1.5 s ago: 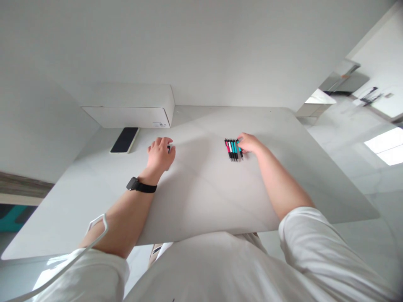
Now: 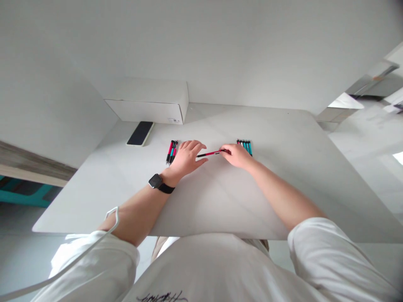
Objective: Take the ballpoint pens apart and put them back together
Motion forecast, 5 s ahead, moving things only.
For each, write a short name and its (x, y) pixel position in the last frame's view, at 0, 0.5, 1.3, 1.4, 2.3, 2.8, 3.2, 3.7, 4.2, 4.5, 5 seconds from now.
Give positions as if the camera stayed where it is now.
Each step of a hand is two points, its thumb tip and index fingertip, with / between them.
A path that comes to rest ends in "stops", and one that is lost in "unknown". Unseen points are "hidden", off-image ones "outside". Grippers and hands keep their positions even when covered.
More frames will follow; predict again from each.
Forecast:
red pen barrel: (213, 153) (211, 152) (211, 154) (211, 155) (213, 154) (213, 154) (215, 154) (217, 153) (222, 145) (227, 148) (224, 152)
left hand: (207, 159)/(207, 151) (205, 153)/(205, 154) (206, 155)/(207, 154) (207, 155)/(208, 155) (207, 154)/(207, 154) (207, 154)/(208, 154) (207, 154)/(207, 154) (206, 153)/(206, 152) (204, 156)/(209, 154) (201, 153)/(205, 151) (201, 153)/(205, 150)
right hand: (220, 154)/(219, 154) (219, 153)/(220, 157) (216, 155)/(215, 153) (216, 154)/(215, 156) (216, 156)/(215, 154) (217, 156)/(216, 155) (216, 157)/(216, 154) (221, 157)/(217, 146) (228, 141)/(229, 138) (230, 144)/(230, 141) (227, 148)/(225, 144)

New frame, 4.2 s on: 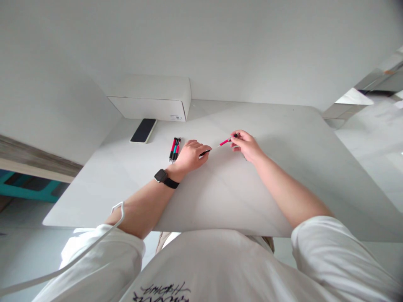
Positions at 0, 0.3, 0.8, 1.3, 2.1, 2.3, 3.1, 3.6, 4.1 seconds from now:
red pen barrel: (226, 142) (231, 145) (227, 149) (233, 142) (228, 155) stops
black pen grip section: (205, 153) (202, 149) (201, 149) (202, 149) (204, 149) (204, 149) (200, 150) (197, 147) (197, 148)
white ink refill: (213, 148) (211, 143) (211, 142) (211, 142) (216, 145) (215, 147) (218, 144) (223, 140) (217, 153)
left hand: (208, 153)/(212, 151) (204, 150)/(208, 148) (205, 150)/(208, 148) (205, 150)/(208, 147) (207, 150)/(211, 148) (208, 151)/(212, 149) (206, 149)/(207, 148) (202, 145)/(203, 146) (202, 146)/(203, 147)
right hand: (231, 138)/(232, 136) (233, 141)/(233, 138) (230, 145)/(229, 142) (235, 139)/(236, 134) (225, 148)/(223, 145) (220, 148)/(221, 151) (228, 140)/(228, 142) (233, 129)/(232, 133) (219, 147)/(219, 147)

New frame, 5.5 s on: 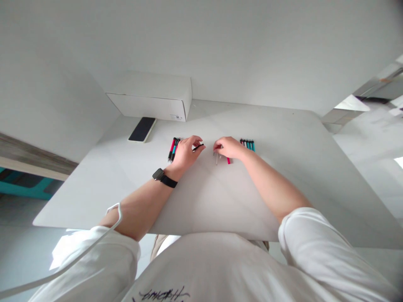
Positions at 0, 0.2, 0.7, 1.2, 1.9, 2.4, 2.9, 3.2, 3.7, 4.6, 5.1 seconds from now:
black pen grip section: (198, 147) (199, 147) (202, 152) (211, 144) (208, 142) (208, 142) (208, 141) (212, 138) (212, 140) (207, 153) (207, 153)
silver pen tip cone: (193, 150) (194, 149) (199, 147) (204, 144) (203, 142) (201, 142) (200, 142) (200, 146) (200, 152) stops
left hand: (204, 147)/(202, 142) (205, 148)/(203, 142) (208, 153)/(208, 144) (204, 146)/(204, 144) (201, 143)/(202, 144) (201, 143)/(202, 143) (199, 141)/(200, 143) (197, 147)/(200, 146) (196, 152)/(201, 153) (196, 141)/(199, 136) (193, 140)/(203, 152)
right hand: (216, 150)/(214, 151) (215, 151)/(214, 152) (209, 150)/(209, 153) (215, 144)/(215, 147) (212, 141)/(212, 148) (210, 144)/(211, 145) (212, 143)/(211, 141) (216, 140)/(215, 137) (216, 142)/(215, 139) (210, 149)/(205, 151) (227, 134)/(223, 129)

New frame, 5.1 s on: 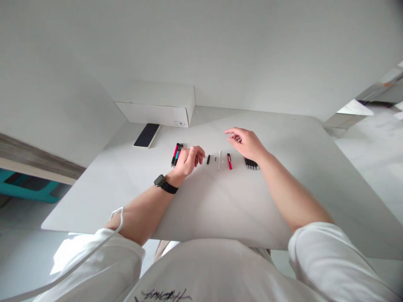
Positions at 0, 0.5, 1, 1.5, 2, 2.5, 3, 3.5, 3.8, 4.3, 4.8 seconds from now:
black pen grip section: (208, 159) (208, 159) (208, 159) (208, 158) (215, 148) (216, 153) (217, 154) stops
silver pen tip cone: (201, 158) (201, 158) (201, 154) (201, 150) (203, 149) (210, 153) stops
left hand: (195, 147)/(205, 158) (223, 180)/(215, 186) (204, 155)/(203, 150) (202, 151)/(203, 150) (204, 150)/(203, 148) (210, 153)/(209, 152) (212, 155)/(209, 158) (212, 155)/(210, 156) stops
right hand: (228, 141)/(224, 135) (230, 184)/(226, 182) (228, 175)/(226, 174) (215, 154)/(208, 156) (220, 151)/(216, 149) (223, 156)/(220, 154) stops

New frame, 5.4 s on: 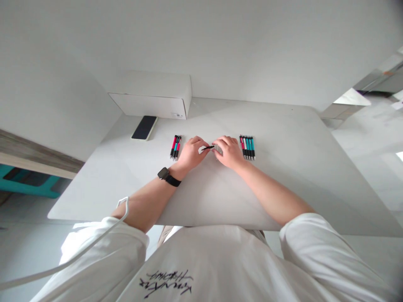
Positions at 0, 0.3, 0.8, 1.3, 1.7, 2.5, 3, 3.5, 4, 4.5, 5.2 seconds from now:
red pen barrel: (228, 153) (228, 153) (228, 153) (228, 153) (228, 153) (228, 153) (228, 153) (228, 153) (228, 153) (229, 153) (218, 147)
black pen grip section: (208, 148) (206, 145) (208, 148) (209, 147) (207, 145) (202, 140) (204, 143) (205, 145) (207, 147) (209, 154) (209, 161)
white ink refill: (217, 153) (217, 153) (217, 153) (217, 153) (217, 153) (225, 134) (220, 136) (220, 139) (216, 145) (220, 156) (220, 161)
silver pen tip cone: (201, 150) hidden hidden hidden hidden hidden hidden hidden hidden hidden (202, 162)
left hand: (209, 150)/(210, 148) (207, 148)/(207, 146) (209, 150)/(209, 148) (210, 150)/(210, 148) (207, 147)/(209, 146) (202, 143)/(203, 142) (205, 145)/(206, 144) (205, 147)/(207, 145) (208, 149)/(209, 147) (209, 157)/(212, 156) (208, 151)/(211, 145)
right hand: (215, 150)/(213, 146) (214, 152)/(214, 149) (218, 142)/(218, 143) (216, 144)/(216, 144) (223, 142)/(219, 142) (231, 133)/(228, 134) (229, 133)/(229, 128) (225, 137)/(224, 132) (218, 145)/(216, 141) (226, 147)/(226, 144) (220, 148)/(213, 148)

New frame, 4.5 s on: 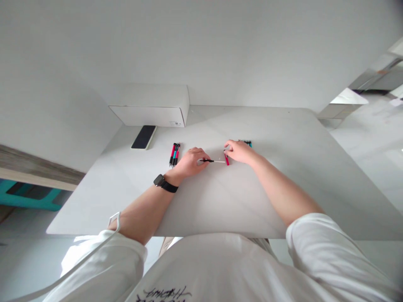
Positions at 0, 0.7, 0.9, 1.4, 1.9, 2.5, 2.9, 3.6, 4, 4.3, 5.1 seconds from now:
red pen barrel: (227, 159) (215, 154) (211, 156) (205, 146) (207, 146) (210, 149) (211, 149) (234, 133) (228, 140) (226, 144) (221, 149)
black pen grip section: (208, 160) (209, 167) (209, 167) (209, 167) (209, 167) (209, 167) (209, 167) (209, 167) (203, 149) (203, 149) (205, 152)
white ink refill: (219, 161) (219, 166) (219, 166) (219, 166) (219, 166) (219, 166) (219, 166) (219, 166) (213, 146) (213, 147) (213, 151)
small white plastic pen piece: (220, 158) (220, 158) (220, 158) (220, 158) (219, 152) (218, 144) hidden hidden hidden hidden hidden
left hand: (208, 163)/(211, 162) (206, 157)/(209, 151) (208, 159)/(210, 157) (204, 151)/(205, 150) (204, 153)/(205, 151) (205, 155)/(206, 153) (206, 155)/(208, 153) (209, 170)/(209, 165) (202, 152)/(203, 151) (202, 151)/(202, 151) (205, 155)/(204, 154)
right hand: (225, 152)/(225, 149) (219, 153)/(212, 153) (215, 156)/(210, 156) (220, 151)/(218, 149) (220, 151)/(219, 151) (219, 144)/(218, 145) (219, 143)/(216, 145) (235, 127)/(234, 131) (226, 141)/(225, 141) (224, 146)/(222, 147) (219, 152)/(218, 151)

